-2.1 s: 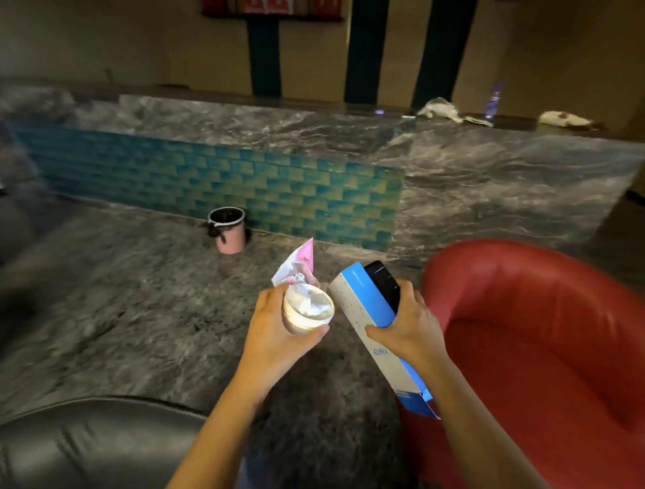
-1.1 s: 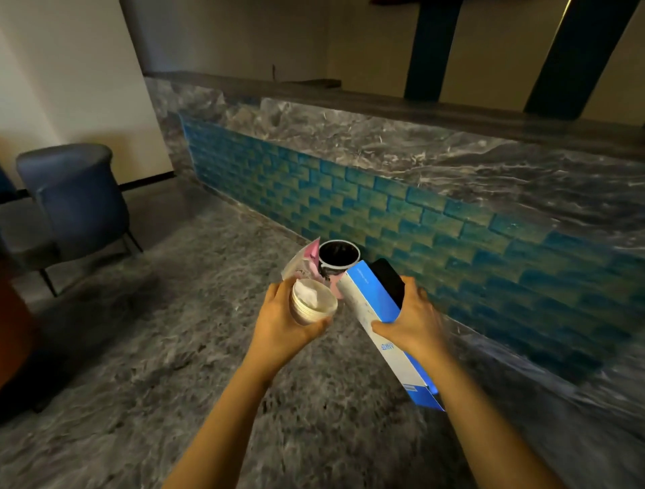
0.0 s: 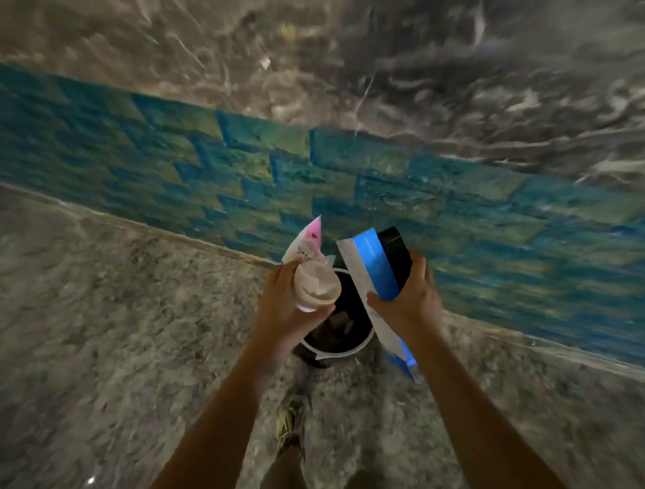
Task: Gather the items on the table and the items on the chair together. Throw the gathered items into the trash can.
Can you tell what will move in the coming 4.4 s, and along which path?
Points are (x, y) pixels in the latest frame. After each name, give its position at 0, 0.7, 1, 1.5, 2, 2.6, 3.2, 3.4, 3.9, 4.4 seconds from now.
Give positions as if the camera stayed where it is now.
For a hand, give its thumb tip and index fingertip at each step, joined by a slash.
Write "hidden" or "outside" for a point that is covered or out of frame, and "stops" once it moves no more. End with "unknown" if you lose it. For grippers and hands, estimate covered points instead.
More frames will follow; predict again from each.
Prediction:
paper cup with tissue and pink wrapper: (315, 276) (324, 297) (321, 277) hidden hidden hidden hidden hidden hidden hidden
blue and white box with black item: (379, 282) (345, 293) (320, 290) (320, 290) hidden hidden hidden hidden hidden hidden
left hand: (335, 304)/(310, 265) (339, 310)/(321, 287) (338, 296)/(326, 281) (275, 228)/(263, 215) outside unknown
right hand: (371, 294)/(403, 257) (335, 299)/(369, 283) (338, 287)/(357, 271) (276, 222)/(281, 204) outside unknown

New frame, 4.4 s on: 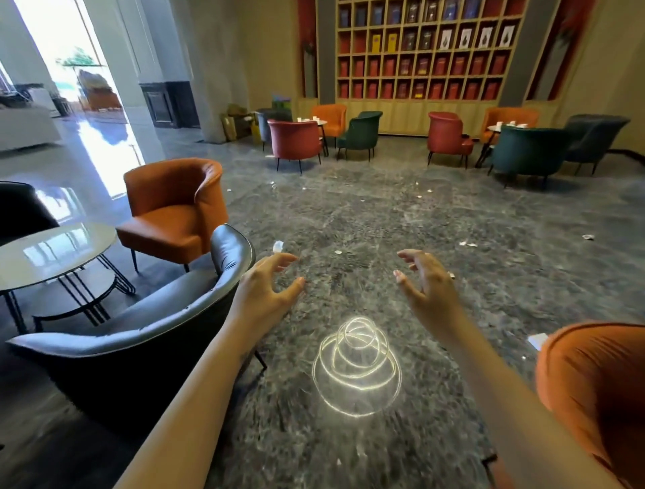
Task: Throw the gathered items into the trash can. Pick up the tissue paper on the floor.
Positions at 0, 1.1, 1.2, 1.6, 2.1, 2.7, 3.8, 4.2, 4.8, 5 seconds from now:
white tissue: (277, 246) (277, 246) (277, 246) (277, 246) (277, 246) (277, 246) (278, 233) (287, 230) (306, 236) (307, 237)
left hand: (302, 279)/(299, 259) (271, 141)/(270, 137) (271, 142)/(269, 138) (263, 141)/(261, 138) (263, 174)/(262, 172) (275, 237)/(274, 235) (277, 231)/(279, 231) (289, 229)/(289, 230) (308, 232)/(310, 237) (309, 234)/(310, 238)
right hand: (394, 271)/(398, 255) (306, 143)/(307, 140) (302, 144)/(303, 142) (283, 142)/(284, 141) (274, 167)/(275, 167) (281, 234)/(281, 232) (282, 234)/(281, 233) (289, 234)/(288, 232) (335, 252)/(340, 251) (335, 253)/(342, 251)

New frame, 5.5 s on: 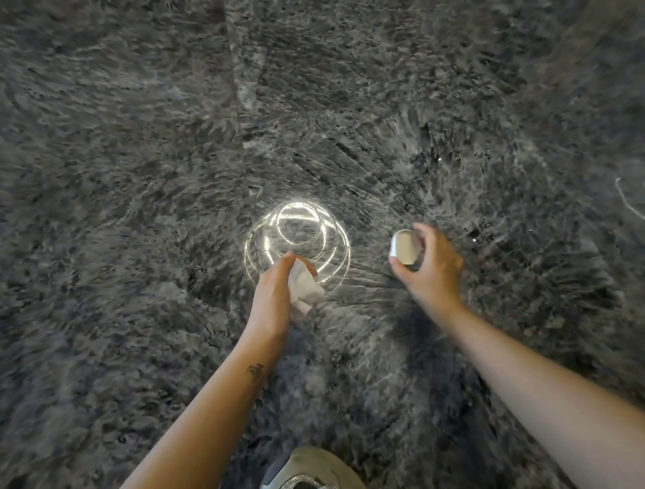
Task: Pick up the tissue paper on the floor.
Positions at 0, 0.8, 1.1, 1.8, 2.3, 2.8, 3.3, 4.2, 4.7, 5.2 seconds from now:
white tissue: (303, 286) (198, 244) hidden hidden hidden hidden hidden outside outside outside
round paper cup bottom: (405, 247) (176, 240) hidden hidden hidden hidden hidden outside outside outside
left hand: (291, 247)/(313, 275) (137, 202)/(187, 203) unknown
right hand: (391, 255)/(415, 225) (175, 261)/(196, 224) unknown

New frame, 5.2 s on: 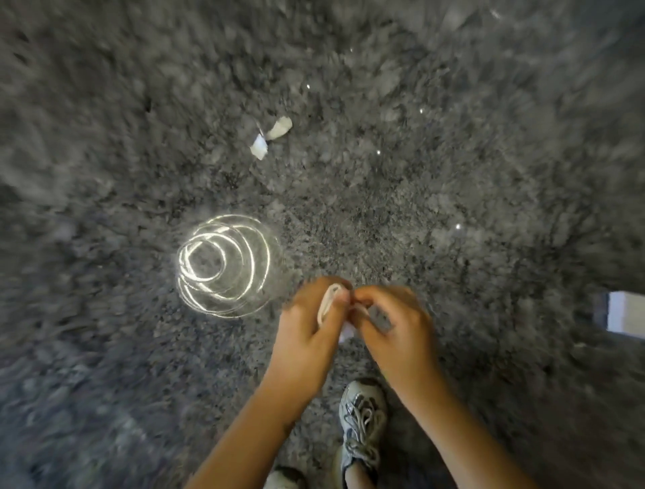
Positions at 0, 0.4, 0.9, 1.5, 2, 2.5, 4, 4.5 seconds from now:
white tissue: (347, 330) (293, 237) (255, 171) (229, 125) (234, 135) hidden hidden hidden
round paper cup bottom: (329, 301) (235, 154) (128, 17) (217, 120) (223, 132) (173, 34) hidden hidden
long torn paper strip: (269, 137) (269, 137) (269, 137) (269, 137) (268, 145) (209, 64) hidden hidden
left hand: (345, 284)/(356, 311) (253, 140)/(269, 142) (137, 4)/(151, 16) (220, 112)/(228, 117) (226, 124)/(235, 130) (176, 21)/(182, 27) unknown
right hand: (348, 301)/(346, 302) (258, 161)/(255, 124) (226, 29)/(233, 7) (259, 136)/(266, 121) (265, 144)/(266, 142) (201, 48)/(202, 53) unknown

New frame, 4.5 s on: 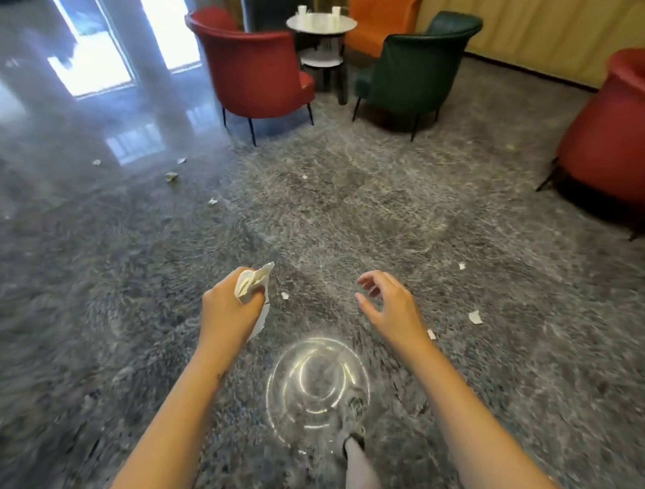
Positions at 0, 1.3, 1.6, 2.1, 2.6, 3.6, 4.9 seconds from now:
white tissue: (260, 319) (269, 290) (269, 295) (283, 272) hidden hidden (431, 309)
round paper cup bottom: (245, 283) (261, 285) (262, 290) (276, 265) (314, 211) (431, 291) (435, 299)
long torn paper strip: (263, 273) (265, 282) (266, 287) (282, 262) hidden hidden hidden
small white paper scrap: (285, 295) (285, 295) (284, 297) (291, 273) (320, 214) hidden hidden
triangular white paper scrap: (431, 334) (431, 334) (431, 334) (431, 334) (431, 334) (431, 334) (437, 315)
left hand: (259, 280)/(261, 290) (267, 284)/(267, 282) (268, 288)/(268, 288) (283, 266)/(282, 263) (322, 212)/(324, 212) (435, 294)/(436, 293) (442, 304)/(440, 305)
right hand: (355, 291)/(357, 282) (284, 295)/(285, 290) (284, 295)/(286, 292) (292, 272)/(293, 270) (318, 213)/(322, 215) (449, 319)/(451, 319) (443, 310)/(445, 308)

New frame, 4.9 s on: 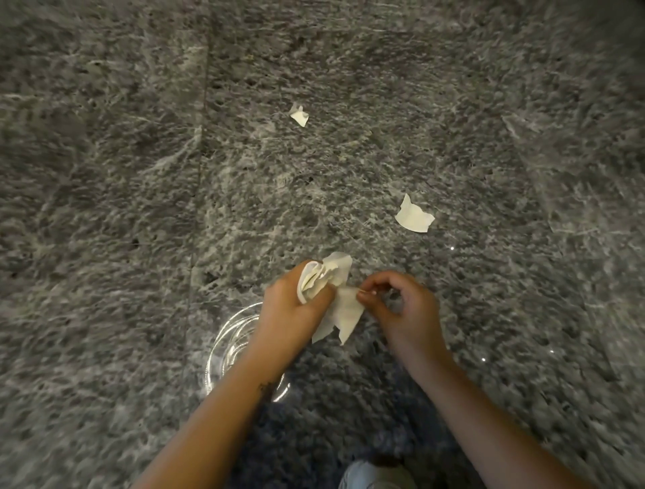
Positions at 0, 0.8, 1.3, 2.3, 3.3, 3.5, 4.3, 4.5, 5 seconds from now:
round paper cup bottom: (309, 280) (317, 223) (302, 211) (229, 151) (172, 77) outside outside hidden hidden
triangular white paper scrap: (347, 313) (338, 265) (327, 254) (268, 190) (236, 127) (229, 52) outside hidden hidden
squarish white paper scrap: (413, 216) (412, 215) (371, 214) (269, 157) (228, 85) (214, 12) hidden hidden hidden
small torn white paper scrap: (299, 115) (299, 115) (299, 115) (298, 115) (237, 32) outside outside hidden hidden
left hand: (339, 282)/(334, 286) (339, 225)/(340, 223) (324, 211)/(326, 206) (249, 143)/(252, 144) (197, 62)/(199, 58) outside outside unknown
right hand: (355, 293)/(360, 288) (410, 219)/(433, 205) (375, 206)/(378, 194) (297, 122)/(302, 117) (233, 27)/(237, 10) outside outside unknown

